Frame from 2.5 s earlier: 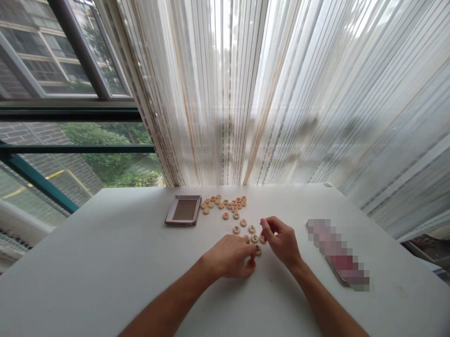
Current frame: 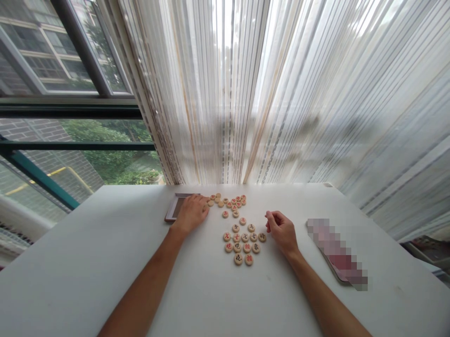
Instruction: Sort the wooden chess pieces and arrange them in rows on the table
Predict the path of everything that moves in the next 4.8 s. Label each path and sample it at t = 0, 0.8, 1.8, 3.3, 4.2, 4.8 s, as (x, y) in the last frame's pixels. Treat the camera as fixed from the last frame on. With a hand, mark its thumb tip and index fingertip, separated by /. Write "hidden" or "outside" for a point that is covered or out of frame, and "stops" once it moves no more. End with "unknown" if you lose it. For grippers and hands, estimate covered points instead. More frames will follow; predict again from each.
round wooden chess piece with black character: (220, 204) hidden hidden (229, 246) (232, 250) (229, 246)
left hand: (208, 207)/(211, 200) (218, 210)/(221, 209) (243, 224)/(245, 218) (230, 253)/(232, 241) (231, 264)/(236, 251) (231, 256)/(232, 243)
right hand: (268, 211)/(266, 219) (268, 212)/(266, 219) (253, 229)/(250, 222) (236, 250)/(233, 243) (232, 252)/(235, 255) (235, 251)/(232, 244)

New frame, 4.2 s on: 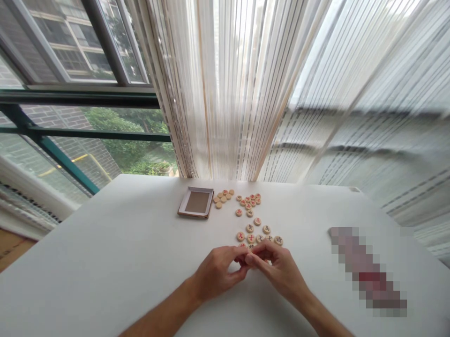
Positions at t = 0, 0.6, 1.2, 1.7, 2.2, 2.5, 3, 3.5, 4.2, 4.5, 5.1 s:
left hand: (246, 267)/(251, 253) (246, 258)/(247, 244) (245, 254)/(246, 246) (247, 256)/(244, 255) (243, 251)/(246, 249) (244, 254)/(245, 246) (243, 264)/(249, 251) (249, 264)/(248, 251) (247, 256)/(243, 251) (243, 247)/(244, 255) (245, 249)/(247, 253)
right hand: (249, 255)/(250, 257) (251, 253)/(248, 245) (251, 257)/(246, 251) (247, 263)/(244, 260) (251, 259)/(246, 251) (250, 258)/(246, 248) (249, 258)/(249, 253) (256, 253)/(249, 248) (250, 260)/(244, 253) (247, 263)/(243, 251) (248, 260)/(241, 248)

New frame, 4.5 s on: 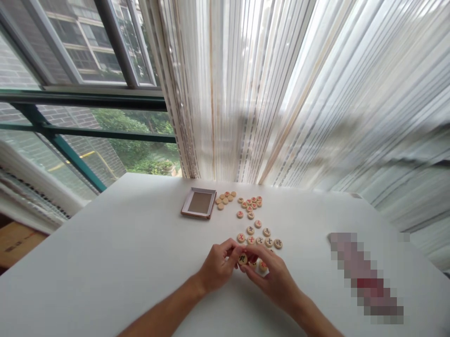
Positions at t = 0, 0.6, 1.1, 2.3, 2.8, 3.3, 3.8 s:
round wooden chess piece with black character: (243, 259) (246, 254) (244, 244) (233, 205) (240, 212) hidden hidden
round wooden chess piece with red character: (240, 214) (240, 214) (240, 214) hidden hidden hidden (252, 205)
left hand: (243, 248)/(244, 256) (245, 251)/(247, 254) (247, 245)/(246, 244) (238, 208)/(236, 202) (244, 216)/(245, 212) (244, 217)/(245, 210) (243, 216)/(252, 209)
right hand: (247, 264)/(243, 253) (247, 262)/(241, 250) (252, 254)/(245, 241) (258, 201)/(256, 199) (259, 211)/(256, 199) (254, 210)/(253, 196) (254, 208)/(253, 197)

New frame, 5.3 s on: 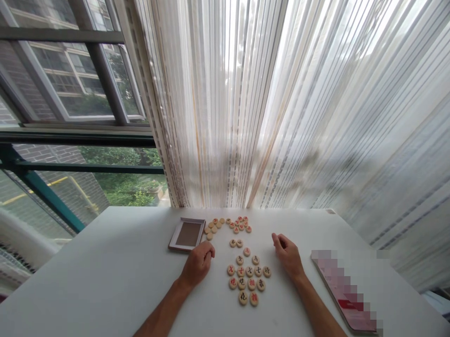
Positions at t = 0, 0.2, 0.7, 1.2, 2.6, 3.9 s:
round wooden chess piece with black horse character: (221, 221) (221, 221) (221, 221) (221, 221) (229, 244) (231, 283)
left hand: (207, 251)/(211, 259) (204, 251)/(207, 259) (205, 248)/(211, 253) (216, 222)/(219, 215) (227, 248)/(228, 244) (231, 289)/(231, 282)
right hand: (274, 236)/(277, 248) (274, 237)/(281, 251) (272, 243)/(273, 251) (275, 248)/(274, 246) (274, 246)/(272, 243) (240, 289)/(234, 276)

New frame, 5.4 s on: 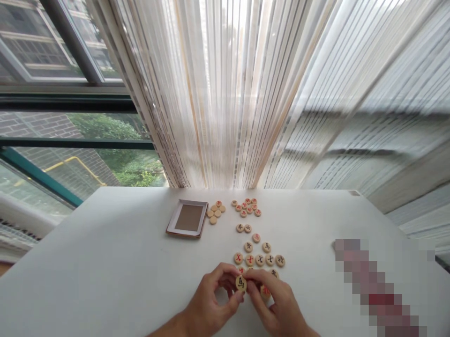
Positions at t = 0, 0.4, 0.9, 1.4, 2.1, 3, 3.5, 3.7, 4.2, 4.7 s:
left hand: (244, 296)/(243, 280) (240, 288)/(243, 274) (243, 289)/(239, 282) (237, 279)/(239, 285) (242, 287)/(243, 273) (244, 296)/(244, 280) (241, 288)/(244, 271) (241, 288)/(243, 272) (244, 294)/(239, 289) (236, 281)/(244, 279)
right hand: (251, 288)/(244, 280) (250, 289)/(243, 274) (246, 294)/(241, 288) (244, 296)/(242, 288) (251, 287)/(243, 273) (252, 287)/(245, 280) (250, 287)/(243, 274) (250, 288)/(243, 273) (245, 302)/(240, 296) (249, 295)/(243, 287)

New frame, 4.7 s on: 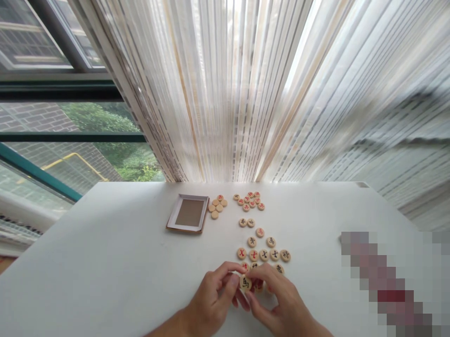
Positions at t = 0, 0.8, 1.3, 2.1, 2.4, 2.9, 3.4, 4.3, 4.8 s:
round wooden chess piece with black horse character: (245, 284) (248, 285) (249, 291) (245, 277) (246, 275) (244, 282) (248, 277) (265, 237) (260, 241)
left hand: (240, 277)/(248, 274) (250, 299)/(249, 281) (251, 306)/(252, 287) (246, 287)/(248, 271) (245, 285)/(247, 269) (247, 289)/(244, 278) (245, 291)/(247, 276) (253, 272)/(260, 247) (254, 273)/(259, 245)
right hand: (253, 291)/(248, 284) (254, 288)/(253, 284) (254, 283)/(256, 288) (257, 285)/(250, 274) (253, 285)/(248, 273) (252, 290)/(247, 284) (254, 291)/(244, 287) (272, 240)/(268, 238) (264, 240)/(263, 240)

